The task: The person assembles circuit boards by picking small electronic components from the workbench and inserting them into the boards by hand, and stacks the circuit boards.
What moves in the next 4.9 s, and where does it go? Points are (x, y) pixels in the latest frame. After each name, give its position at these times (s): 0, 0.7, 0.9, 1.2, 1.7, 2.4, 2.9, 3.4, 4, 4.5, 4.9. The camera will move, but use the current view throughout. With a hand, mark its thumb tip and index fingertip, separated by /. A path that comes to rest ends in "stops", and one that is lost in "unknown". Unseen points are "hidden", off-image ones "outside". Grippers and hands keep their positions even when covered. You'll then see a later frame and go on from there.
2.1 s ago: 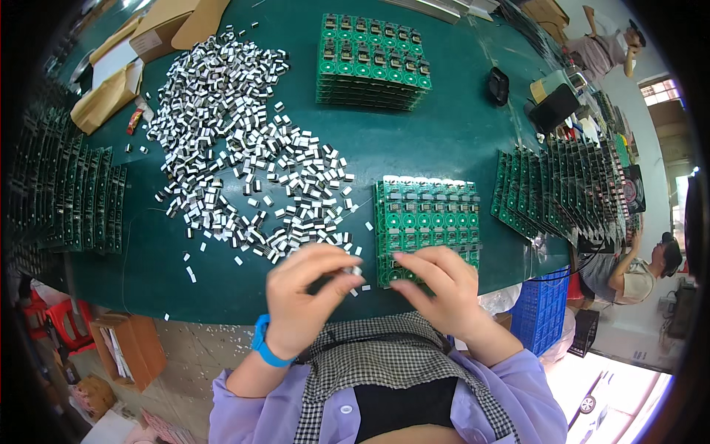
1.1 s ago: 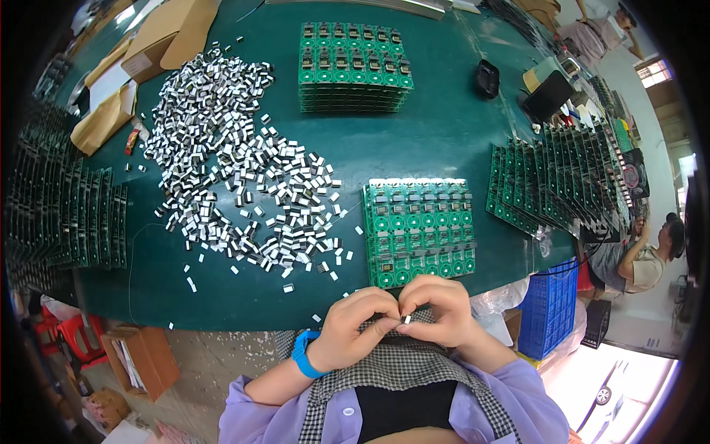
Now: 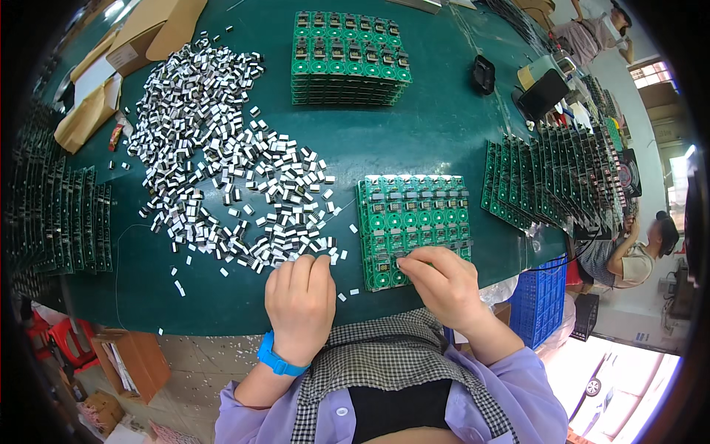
small black and white component: hidden hidden hidden (365, 286) (390, 305) (403, 316) (402, 320) (405, 315) (416, 260) stops
small black and white component: hidden hidden hidden hidden hidden hidden hidden hidden hidden (328, 296) (396, 312)
left hand: (323, 272)/(325, 258) (360, 291)/(368, 274) (361, 290)/(368, 273) (361, 292)/(365, 272) (377, 306)/(380, 288) (387, 317)/(386, 312) (392, 318)/(387, 313) (388, 317)/(393, 307) (277, 296)/(271, 280) (323, 303)/(322, 291) (387, 321)/(390, 306)
right hand: (415, 273)/(406, 261) (399, 272)/(390, 261) (397, 272)/(388, 261) (396, 279)/(396, 261) (389, 310)/(389, 289) (396, 319)/(402, 301) (396, 325)/(401, 311) (402, 320)/(406, 307) (427, 268)/(421, 255) (426, 270)/(420, 257) (395, 326)/(395, 298)

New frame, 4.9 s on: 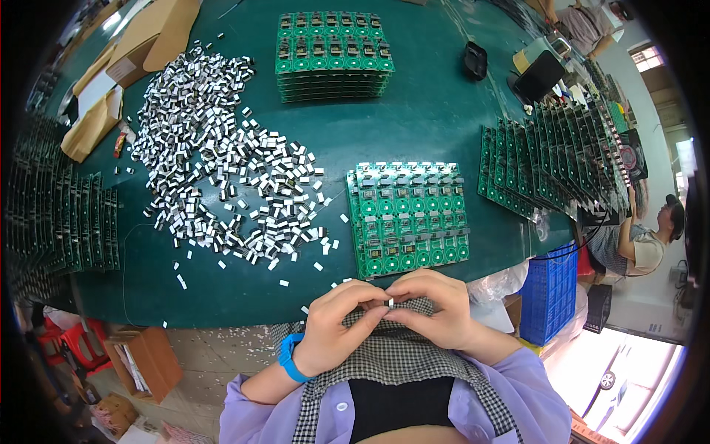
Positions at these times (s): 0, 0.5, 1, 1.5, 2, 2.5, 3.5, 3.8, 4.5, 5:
small black and white component: (389, 302) (392, 309) (390, 311) (397, 304) (429, 250) (419, 252) hidden hidden hidden hidden
small black and white component: hidden hidden hidden hidden hidden (333, 245) (387, 301) stops
left hand: (381, 311)/(383, 296) (380, 311)/(381, 306) (381, 312)/(381, 307) (384, 306)/(389, 296) (323, 243)/(323, 217) (325, 248)/(329, 237) (378, 301)/(385, 291) (373, 301)/(380, 292) (382, 307)/(383, 300) (384, 310)/(384, 304)
right hand: (389, 316)/(387, 287) (394, 316)/(392, 298) (390, 318)/(393, 304) (397, 308)/(402, 293) (439, 252)/(440, 242) (437, 261)/(428, 247) (392, 312)/(395, 297) (396, 314)/(399, 299) (393, 318)/(398, 303) (388, 317)/(389, 301)

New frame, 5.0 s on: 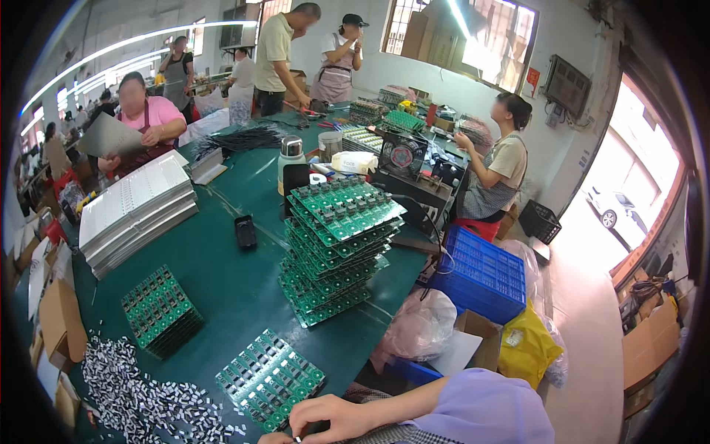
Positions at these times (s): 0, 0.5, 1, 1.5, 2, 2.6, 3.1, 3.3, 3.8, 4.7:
small black and white component: (296, 438) (289, 431) (297, 406) (306, 382) (314, 359) (303, 378) (302, 379) (302, 379) (303, 380) hidden
left hand: (295, 442)/(292, 439) (289, 438)/(282, 427) (286, 435)/(281, 430) outside outside (237, 436)/(227, 428) (233, 435)/(231, 434) (232, 435)/(229, 432) (232, 437)/(227, 429) (280, 435)/(269, 426)
right hand: outside/(297, 435) (300, 435)/(294, 428) (296, 432)/(292, 427) (304, 388)/(299, 383) (316, 361)/(310, 352) (319, 376)/(303, 375) unknown

